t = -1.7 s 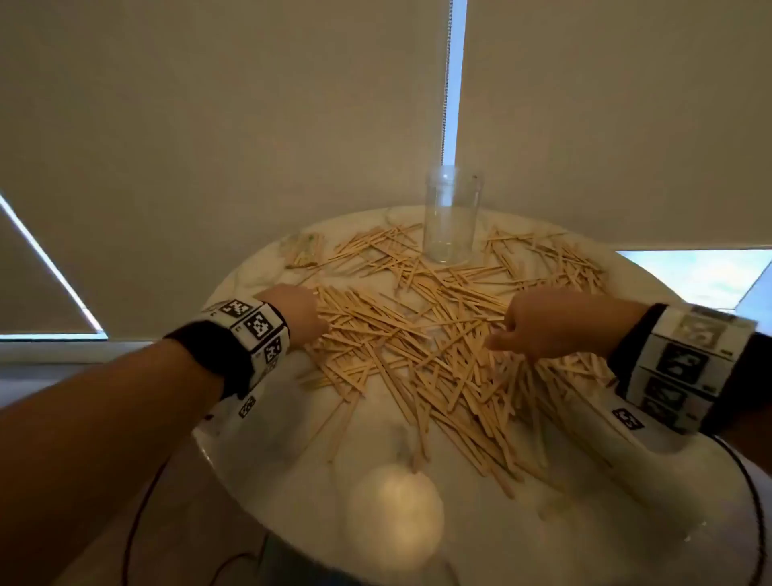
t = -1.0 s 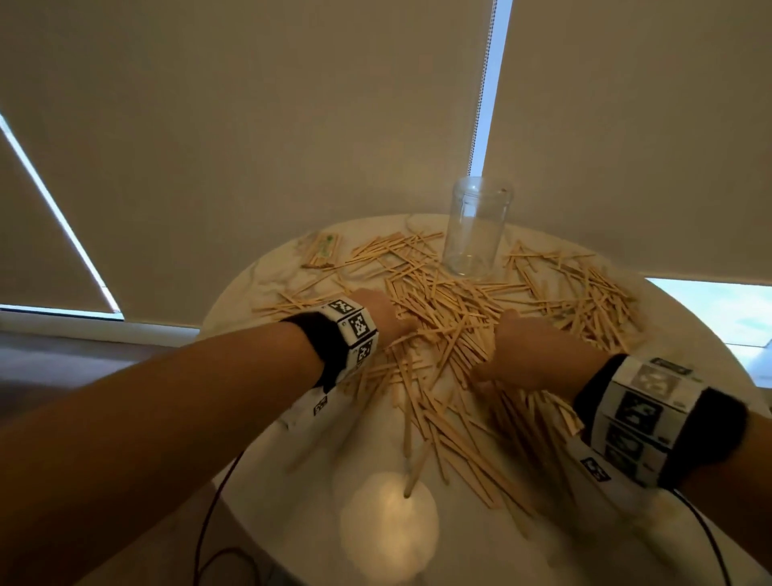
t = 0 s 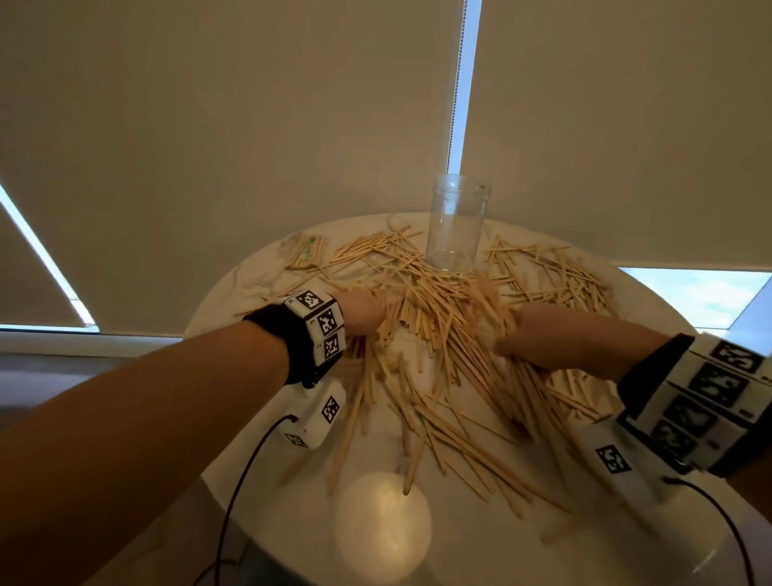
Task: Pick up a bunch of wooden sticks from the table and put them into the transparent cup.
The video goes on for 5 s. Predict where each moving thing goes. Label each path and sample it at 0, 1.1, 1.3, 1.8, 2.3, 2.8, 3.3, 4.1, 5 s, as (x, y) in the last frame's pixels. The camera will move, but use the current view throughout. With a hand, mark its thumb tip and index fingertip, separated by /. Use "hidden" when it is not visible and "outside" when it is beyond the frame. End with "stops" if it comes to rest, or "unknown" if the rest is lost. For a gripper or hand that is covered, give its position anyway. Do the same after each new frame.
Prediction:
bunch of wooden sticks: (384, 329) (403, 289) (398, 275) (390, 242) (359, 213) (340, 203) (415, 266) (443, 273) (426, 242)
left hand: (369, 305)/(373, 326) (424, 265)/(422, 287) (405, 237)/(417, 273) (409, 204)/(404, 229) (357, 153)/(364, 195) (333, 153)/(348, 192) (442, 241)/(444, 271) (477, 233)/(469, 262) (426, 204)/(450, 231)
right hand: (493, 343)/(509, 363) (414, 314)/(416, 310) (411, 324)/(420, 306) (400, 328)/(418, 322) (417, 342)/(419, 341) (418, 295)/(416, 301) (423, 279)/(422, 289) (451, 167)/(453, 169) (423, 280)/(422, 295)

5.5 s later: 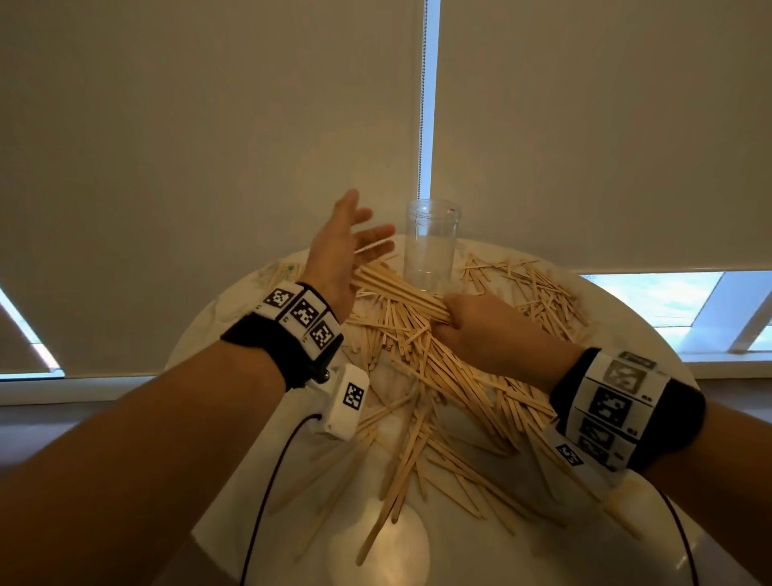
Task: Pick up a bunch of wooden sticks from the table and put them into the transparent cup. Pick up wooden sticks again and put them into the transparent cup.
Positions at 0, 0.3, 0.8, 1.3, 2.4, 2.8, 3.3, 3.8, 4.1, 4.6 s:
bunch of wooden sticks: (420, 302) (427, 320) (430, 309) (436, 304) (424, 299) (457, 201) (438, 222) (431, 253) stops
left hand: (361, 197)/(381, 223) (447, 275)/(429, 308) (431, 280)/(416, 307) (414, 243)/(429, 280) (414, 267)/(409, 298) (383, 194)/(399, 229) (445, 230)/(414, 211) (430, 289)/(407, 304) (435, 463)/(371, 413) (392, 396)/(344, 395)
right hand: (427, 318)/(434, 330) (432, 334)/(439, 334) (435, 315)/(450, 313) (449, 320)/(463, 322) (414, 315)/(442, 303) (447, 200)/(482, 220) (428, 208)/(450, 201) (459, 241)/(474, 246) (525, 331)/(585, 349) (488, 380)/(523, 397)

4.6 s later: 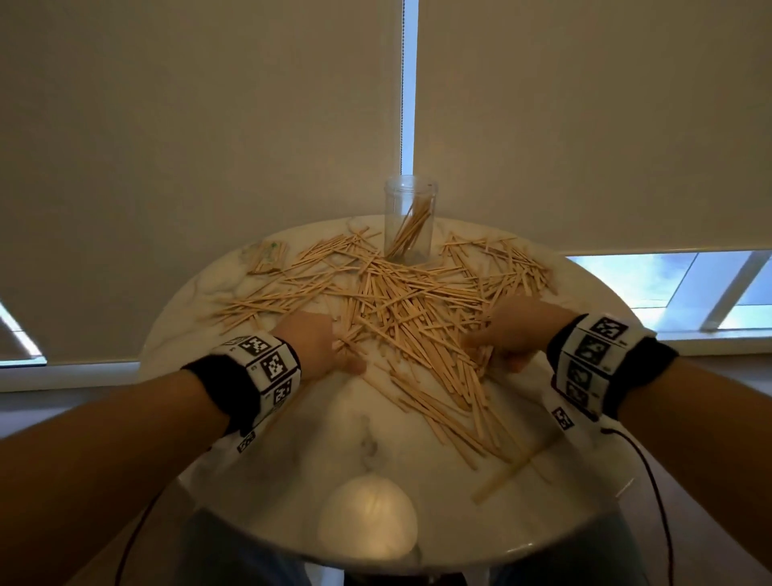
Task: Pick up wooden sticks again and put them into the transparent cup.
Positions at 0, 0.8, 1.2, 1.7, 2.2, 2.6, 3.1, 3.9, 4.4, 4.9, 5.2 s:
bunch of wooden sticks: hidden (488, 356) (475, 356) (474, 330) (419, 299) (367, 274) (331, 236) (396, 266) (404, 275) (372, 254) (359, 232)
left hand: (368, 358)/(321, 357) (349, 329)/(337, 345) (353, 309)/(357, 316) (385, 292)/(390, 317) (406, 223)/(391, 271) (379, 241)/(390, 271) (323, 201)/(339, 214) (420, 247)/(421, 263) (444, 244)/(437, 268) (384, 207)/(392, 233) (357, 198)/(364, 208)
right hand: (460, 342)/(492, 358) (478, 346)/(487, 352) (462, 348)/(480, 351) (474, 326)/(474, 332) (415, 299)/(418, 310) (378, 310)/(381, 310) (410, 309)/(413, 308) (405, 188)/(441, 150) (407, 180)/(404, 214) (395, 208)/(412, 168) (357, 320)/(368, 307)

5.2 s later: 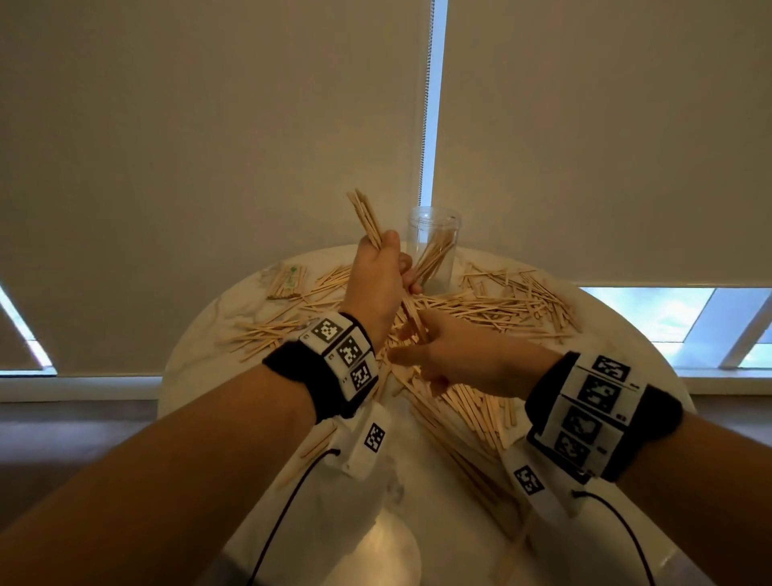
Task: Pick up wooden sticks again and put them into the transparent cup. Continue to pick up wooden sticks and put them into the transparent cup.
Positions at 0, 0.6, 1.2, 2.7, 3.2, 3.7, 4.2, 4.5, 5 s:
bunch of wooden sticks: (390, 266) (438, 279) (447, 308) (443, 244) (429, 260) stops
bunch of wooden sticks: hidden hidden hidden hidden hidden (478, 400) (480, 383) (483, 383) (487, 367)
left hand: (391, 234)/(397, 244) (392, 207)/(402, 240) (449, 264)/(438, 302) (444, 240)/(418, 223) (423, 283)/(394, 277) (371, 428)/(342, 409) (365, 391)/(355, 381) (360, 378)/(347, 382) (391, 301)/(376, 334)
right hand: (388, 356)/(397, 343) (435, 290)/(442, 313) (451, 317)/(464, 322) (434, 218)/(443, 219) (452, 245)/(463, 252) (437, 386)/(502, 390) (469, 381)/(480, 386) (479, 388)/(488, 390) (480, 367)/(483, 380)

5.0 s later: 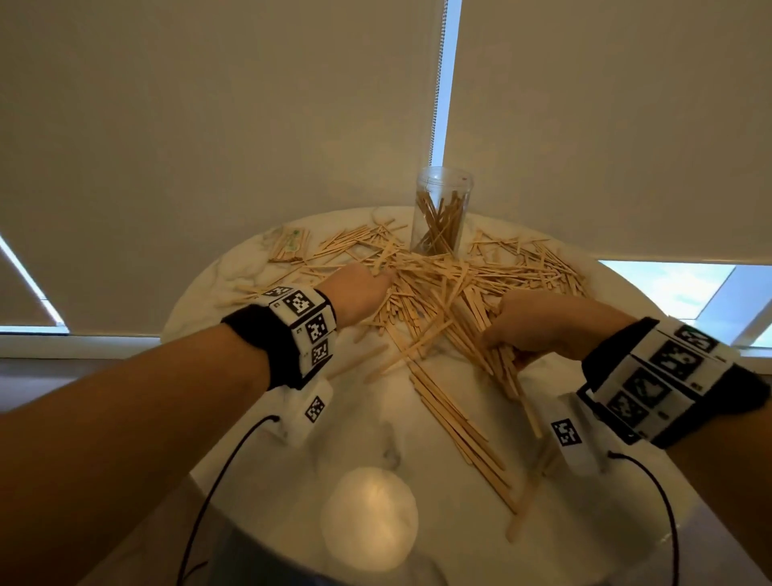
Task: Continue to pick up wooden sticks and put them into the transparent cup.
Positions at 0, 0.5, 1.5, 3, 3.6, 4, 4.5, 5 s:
bunch of wooden sticks: (492, 338) (445, 279) (386, 201) (375, 180) (418, 159) (463, 197) (455, 221) (460, 210)
left hand: (393, 266)/(376, 300) (441, 210)/(422, 248) (393, 169)/(400, 186) (359, 144)/(381, 167) (439, 160)/(429, 187) (478, 207)/(467, 221) (472, 243)/(462, 196) (458, 171)/(442, 154)
right hand: (484, 338)/(487, 351) (438, 293)/(440, 313) (422, 231)/(426, 236) (412, 248)/(412, 247) (457, 157)/(463, 160) (484, 151)/(461, 171) (459, 191)/(463, 210) (483, 174)/(486, 210)

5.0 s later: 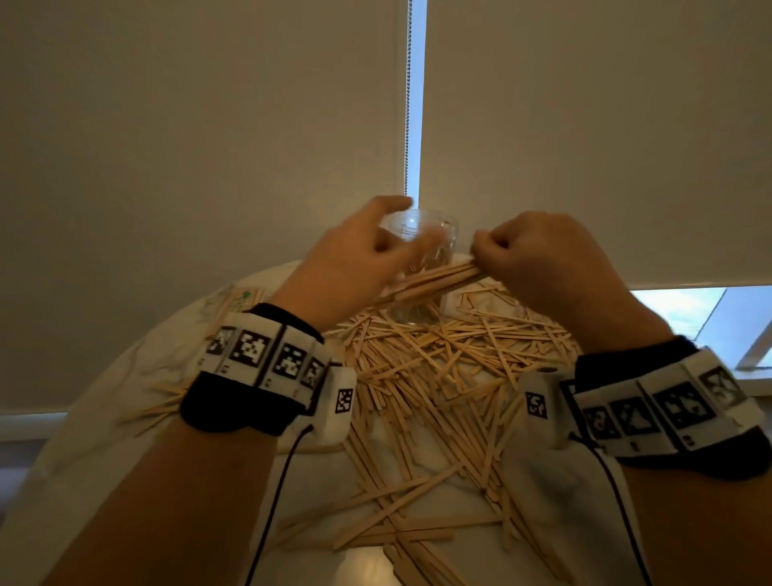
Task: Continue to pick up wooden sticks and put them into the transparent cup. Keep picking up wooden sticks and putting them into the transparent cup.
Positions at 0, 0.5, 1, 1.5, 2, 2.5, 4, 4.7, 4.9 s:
bunch of wooden sticks: (446, 278) (429, 257) (426, 261) (441, 202) (427, 264) (420, 284) stops
bunch of wooden sticks: hidden hidden hidden hidden hidden hidden (494, 477) (502, 475) (505, 462)
small bunch of wooden sticks: hidden hidden hidden hidden hidden hidden hidden (306, 428) (301, 396)
left hand: (440, 228)/(415, 201) (405, 197)/(436, 235) (405, 221)/(414, 252) (445, 253)/(377, 224) (424, 266)/(394, 235) (414, 284)/(364, 254) (310, 421)/(277, 414) (303, 443)/(293, 415) (303, 414)/(291, 398)
right hand: (474, 227)/(482, 273) (460, 205)/(462, 257) (450, 217)/(460, 272) (437, 179)/(454, 179) (429, 231)/(424, 234) (424, 197)/(427, 213) (483, 480)/(503, 489) (501, 470)/(516, 480) (498, 449)/(511, 453)

